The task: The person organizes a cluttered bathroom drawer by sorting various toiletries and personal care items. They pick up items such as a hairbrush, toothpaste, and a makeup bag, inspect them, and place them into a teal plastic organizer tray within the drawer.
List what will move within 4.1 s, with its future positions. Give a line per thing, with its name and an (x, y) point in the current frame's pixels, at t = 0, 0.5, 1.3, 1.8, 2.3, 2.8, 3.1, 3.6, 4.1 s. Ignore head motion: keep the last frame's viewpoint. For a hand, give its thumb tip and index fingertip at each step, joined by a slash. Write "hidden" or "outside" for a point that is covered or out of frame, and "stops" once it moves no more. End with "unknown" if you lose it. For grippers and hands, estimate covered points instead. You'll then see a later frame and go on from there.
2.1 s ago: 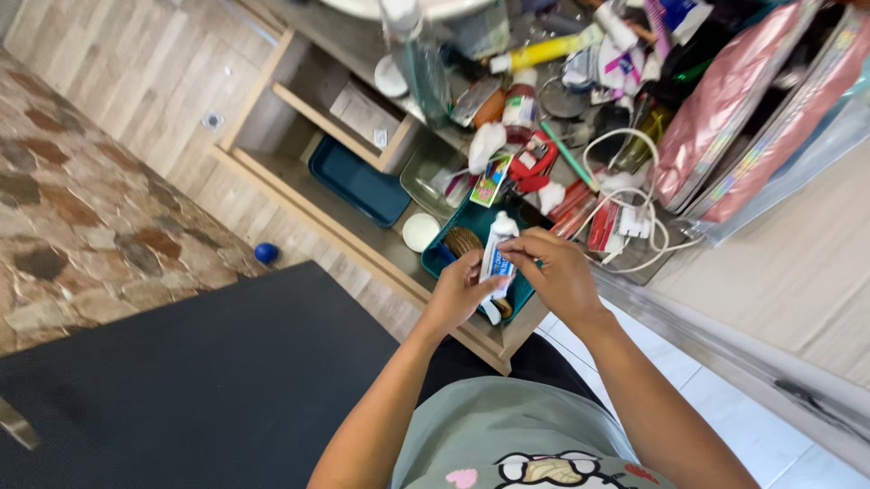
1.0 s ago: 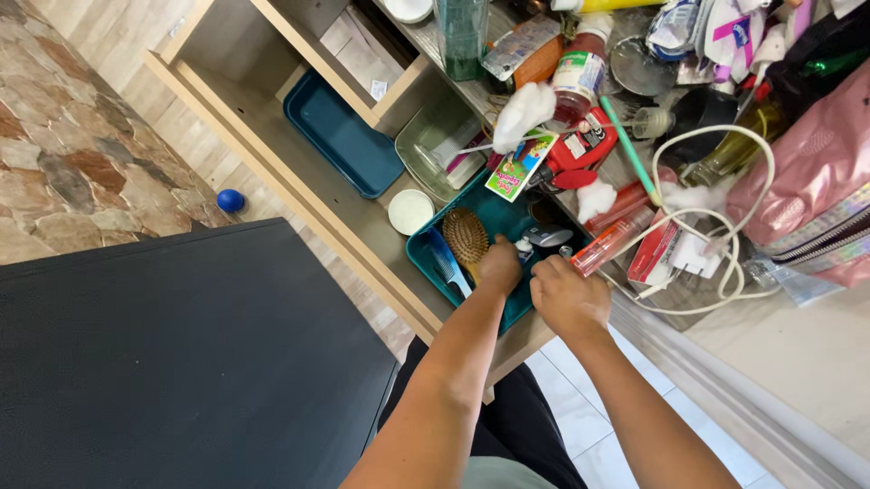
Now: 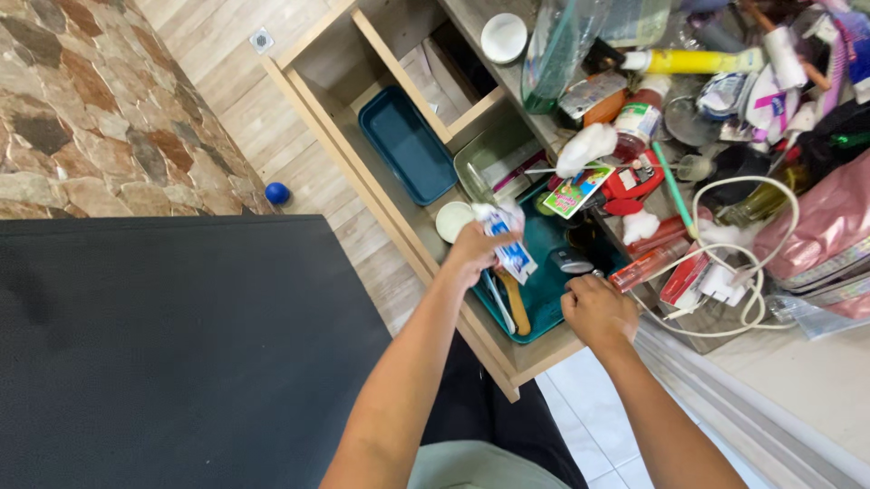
blue and white toothpaste tube: (511, 247) (425, 156) stops
red and white toothpaste tube: (489, 221) (411, 152) (422, 194) stops
yellow tube with white cap: (691, 61) (691, 61) (691, 61) (656, 81) (585, 151) (525, 211) (606, 186) (626, 190) (581, 239)
pink and blue tube: outside outside outside outside outside outside (854, 35) (804, 37) (650, 217)
left hand: (519, 237)/(514, 231) (434, 152)/(415, 148) (522, 224)/(536, 218) (614, 241)/(604, 214) (639, 228)/(622, 172) (554, 227)/(542, 204) (634, 199)/(630, 184) (668, 185)/(656, 195) (628, 208)/(645, 200)
right hand: (570, 292)/(569, 289) (568, 293)/(570, 288) (537, 277)/(536, 252) (700, 83)/(681, 69) (738, 145)/(764, 90) (815, 93)/(832, 57) (841, 69)/(841, 65) (818, 68)/(843, 46) (677, 264)/(691, 264)

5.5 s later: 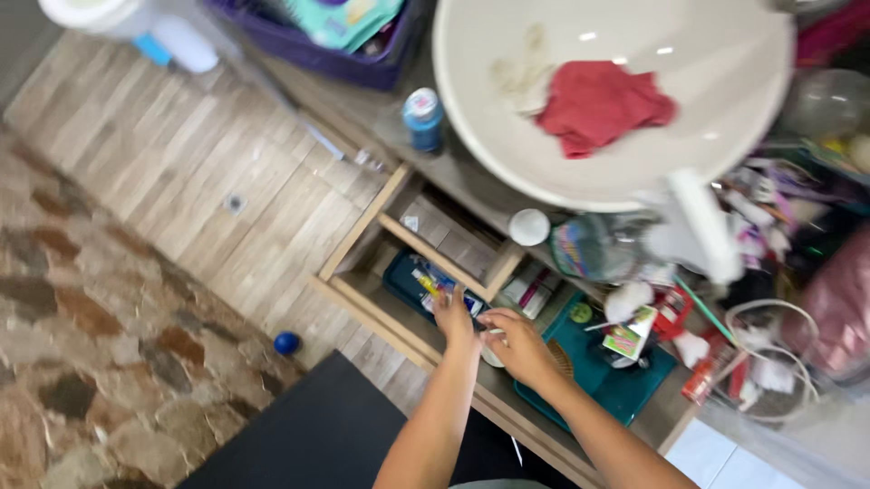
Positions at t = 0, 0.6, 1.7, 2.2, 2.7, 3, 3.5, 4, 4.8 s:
white Clove toothpaste tube: hidden hidden hidden hidden (495, 333) (435, 294) (486, 315) stops
left hand: (456, 286)/(446, 285) (681, 370)/(680, 347) (515, 298)/(516, 292) (512, 272)/(502, 268) (508, 339)/(507, 334) (462, 301)/(457, 295) (523, 339)/(515, 329) (639, 359)/(629, 337) (724, 361)/(702, 331)
right hand: (485, 338)/(481, 322) (673, 381)/(672, 364) (546, 366)/(538, 347) (540, 374)/(534, 355) (521, 373)/(519, 349) (520, 377)/(520, 350) (576, 396)/(571, 374) (688, 286)/(710, 273) (723, 228)/(726, 190)

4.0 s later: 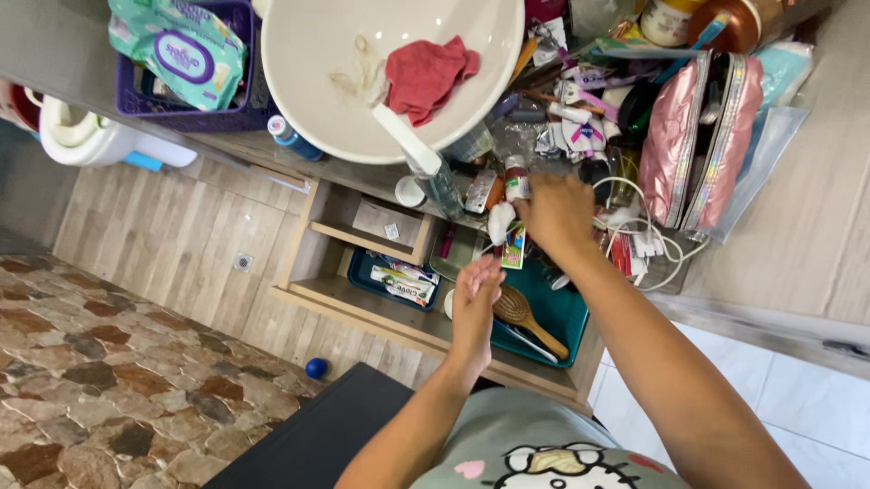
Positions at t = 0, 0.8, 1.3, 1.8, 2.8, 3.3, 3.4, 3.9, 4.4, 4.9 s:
cream jar with gold lid: (669, 19) (669, 19) (669, 19) (669, 19) (654, 49) (650, 40) (648, 41) (654, 34) (661, 27) (669, 70)
left hand: (494, 276)/(492, 262) (537, 252)/(527, 234) (529, 256)/(520, 239) (551, 252)/(543, 237) (566, 237)/(562, 224) (553, 230)/(551, 216) (556, 234)/(553, 222) (555, 245)/(551, 232) (605, 184)/(599, 166) (586, 98)/(603, 96)
right hand: (517, 203)/(533, 186) (530, 146)/(518, 115) (527, 116)/(519, 106) (612, 85)/(608, 64) (657, 26)/(660, 14) (655, 27)/(655, 12) (653, 28)/(654, 15) (667, 36)/(669, 20) (672, 30)/(675, 15) (653, 133)/(689, 25)

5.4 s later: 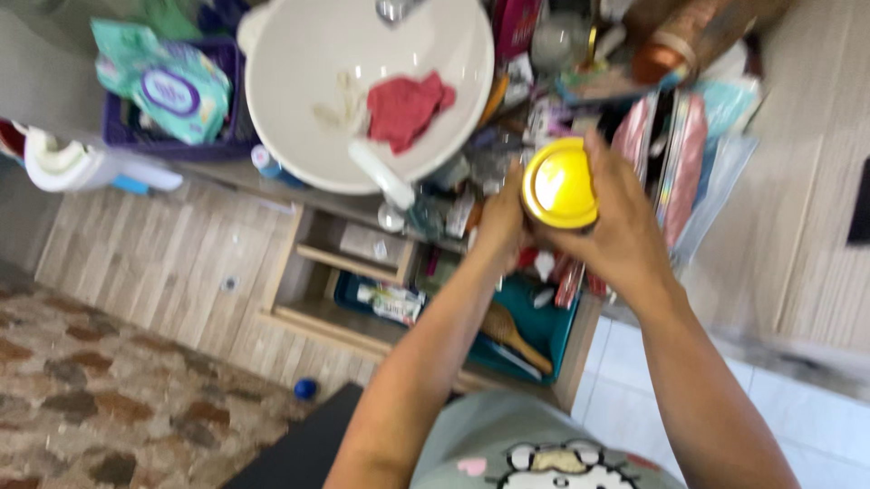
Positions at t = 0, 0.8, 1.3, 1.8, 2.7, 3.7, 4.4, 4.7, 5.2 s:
cream jar with gold lid: (563, 185) (543, 326) (527, 337) (524, 330) (532, 324) (532, 324) (532, 324) hidden hidden
large copper keratin bottle: (693, 38) hidden hidden hidden hidden hidden (523, 341) (529, 334) (537, 337)
wooden hairbrush: (506, 331) (506, 331) (490, 320) (494, 322) (485, 318) stops
left hand: (516, 162)/(546, 177) (536, 365)/(527, 297) (503, 348)/(499, 321) (502, 350)/(497, 326) (543, 318)/(542, 295) (679, 141)/(634, 49) (536, 383)/(508, 316) (541, 368)/(513, 319) (547, 349)/(513, 314)
right hand: (544, 234)/(592, 133) (530, 362)/(560, 289) (536, 351)/(529, 315) (528, 331)/(526, 311) (602, 225)/(617, 208) unknown

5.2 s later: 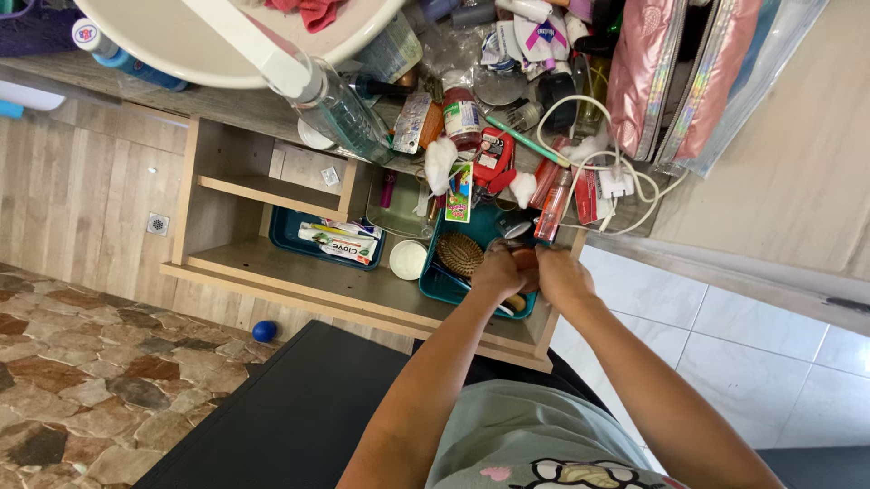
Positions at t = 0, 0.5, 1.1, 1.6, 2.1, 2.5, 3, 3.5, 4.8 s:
white plastic jar: hidden hidden outside outside outside outside (495, 218) (492, 275) hidden
wooden hairbrush: (465, 258) (465, 258) (465, 258) (465, 258) (465, 258) (465, 258) hidden hidden (486, 276)
left hand: (535, 276)/(498, 241) (533, 278)/(490, 237) (597, 211)/(577, 151) (663, 101)/(646, 23) outside outside (455, 209)/(481, 175) (461, 249)/(467, 251) (481, 259)/(465, 232)
right hand: (548, 265)/(539, 250) (535, 267)/(534, 237) (695, 62)/(718, 31) outside outside outside (500, 244)/(539, 162) (489, 307)/(491, 253) (482, 227)/(473, 215)

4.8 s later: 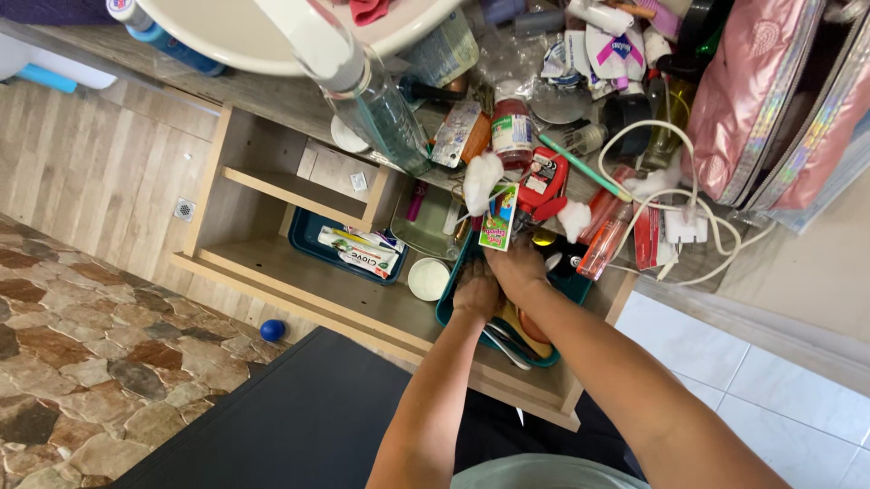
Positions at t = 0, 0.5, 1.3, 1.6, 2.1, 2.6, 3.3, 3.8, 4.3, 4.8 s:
large copper keratin bottle: (533, 323) (533, 323) (533, 323) (545, 300) (548, 304) stops
small round white tub: (428, 278) (428, 278) (428, 278) (439, 272) (435, 270) (450, 293) (516, 271) (511, 278) (521, 281) (498, 264)
small black bottle with silver cap: hidden hidden hidden hidden hidden hidden hidden hidden (484, 277) (464, 257)
wooden hairbrush: (500, 307) (489, 289) (503, 293) stops
left hand: (498, 289)/(484, 259) (500, 310)/(494, 276) (419, 296)/(414, 271) (436, 263)/(437, 247) (439, 273)/(442, 251) (459, 317)/(445, 254) (496, 278)/(507, 232) (544, 316)/(533, 266) (502, 293)/(483, 258) (477, 269)/(452, 254)
right hand: (504, 258)/(495, 244) (523, 295)/(522, 287) (529, 331)/(529, 289) (532, 348)/(541, 313) (532, 340)/(544, 310) (580, 291)/(577, 278) (583, 244)/(582, 237) (593, 299)/(601, 293) (531, 311)/(543, 263) (572, 248)/(551, 234)

